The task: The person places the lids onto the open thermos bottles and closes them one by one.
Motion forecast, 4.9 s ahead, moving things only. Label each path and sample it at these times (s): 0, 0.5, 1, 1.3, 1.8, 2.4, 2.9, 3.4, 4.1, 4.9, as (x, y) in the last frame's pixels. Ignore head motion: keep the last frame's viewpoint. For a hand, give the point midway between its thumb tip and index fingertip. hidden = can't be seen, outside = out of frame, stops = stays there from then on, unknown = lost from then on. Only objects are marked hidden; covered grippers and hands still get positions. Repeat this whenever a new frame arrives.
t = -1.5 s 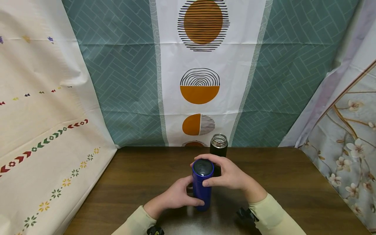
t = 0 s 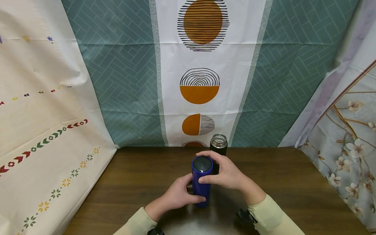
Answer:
right hand: (196, 167) (197, 167) (196, 170) (196, 169) (195, 166) (195, 166) (195, 169) (196, 175) (195, 173) (194, 171)

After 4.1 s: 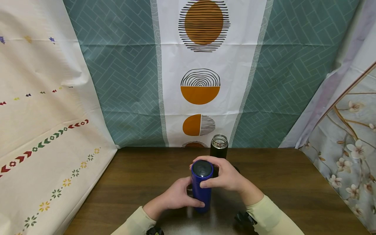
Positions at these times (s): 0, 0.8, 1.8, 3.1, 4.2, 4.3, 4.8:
blue thermos bottle: (201, 197) (201, 194) (201, 194) (190, 181) (179, 167) stops
blue thermos lid with black top: (202, 171) (201, 169) (201, 168) (189, 157) (177, 144) (177, 142) (176, 141)
left hand: (203, 194) (203, 192) (203, 190) (192, 176) (180, 163) (180, 162) (179, 160)
right hand: (195, 174) (195, 171) (195, 169) (184, 157) (173, 143) stops

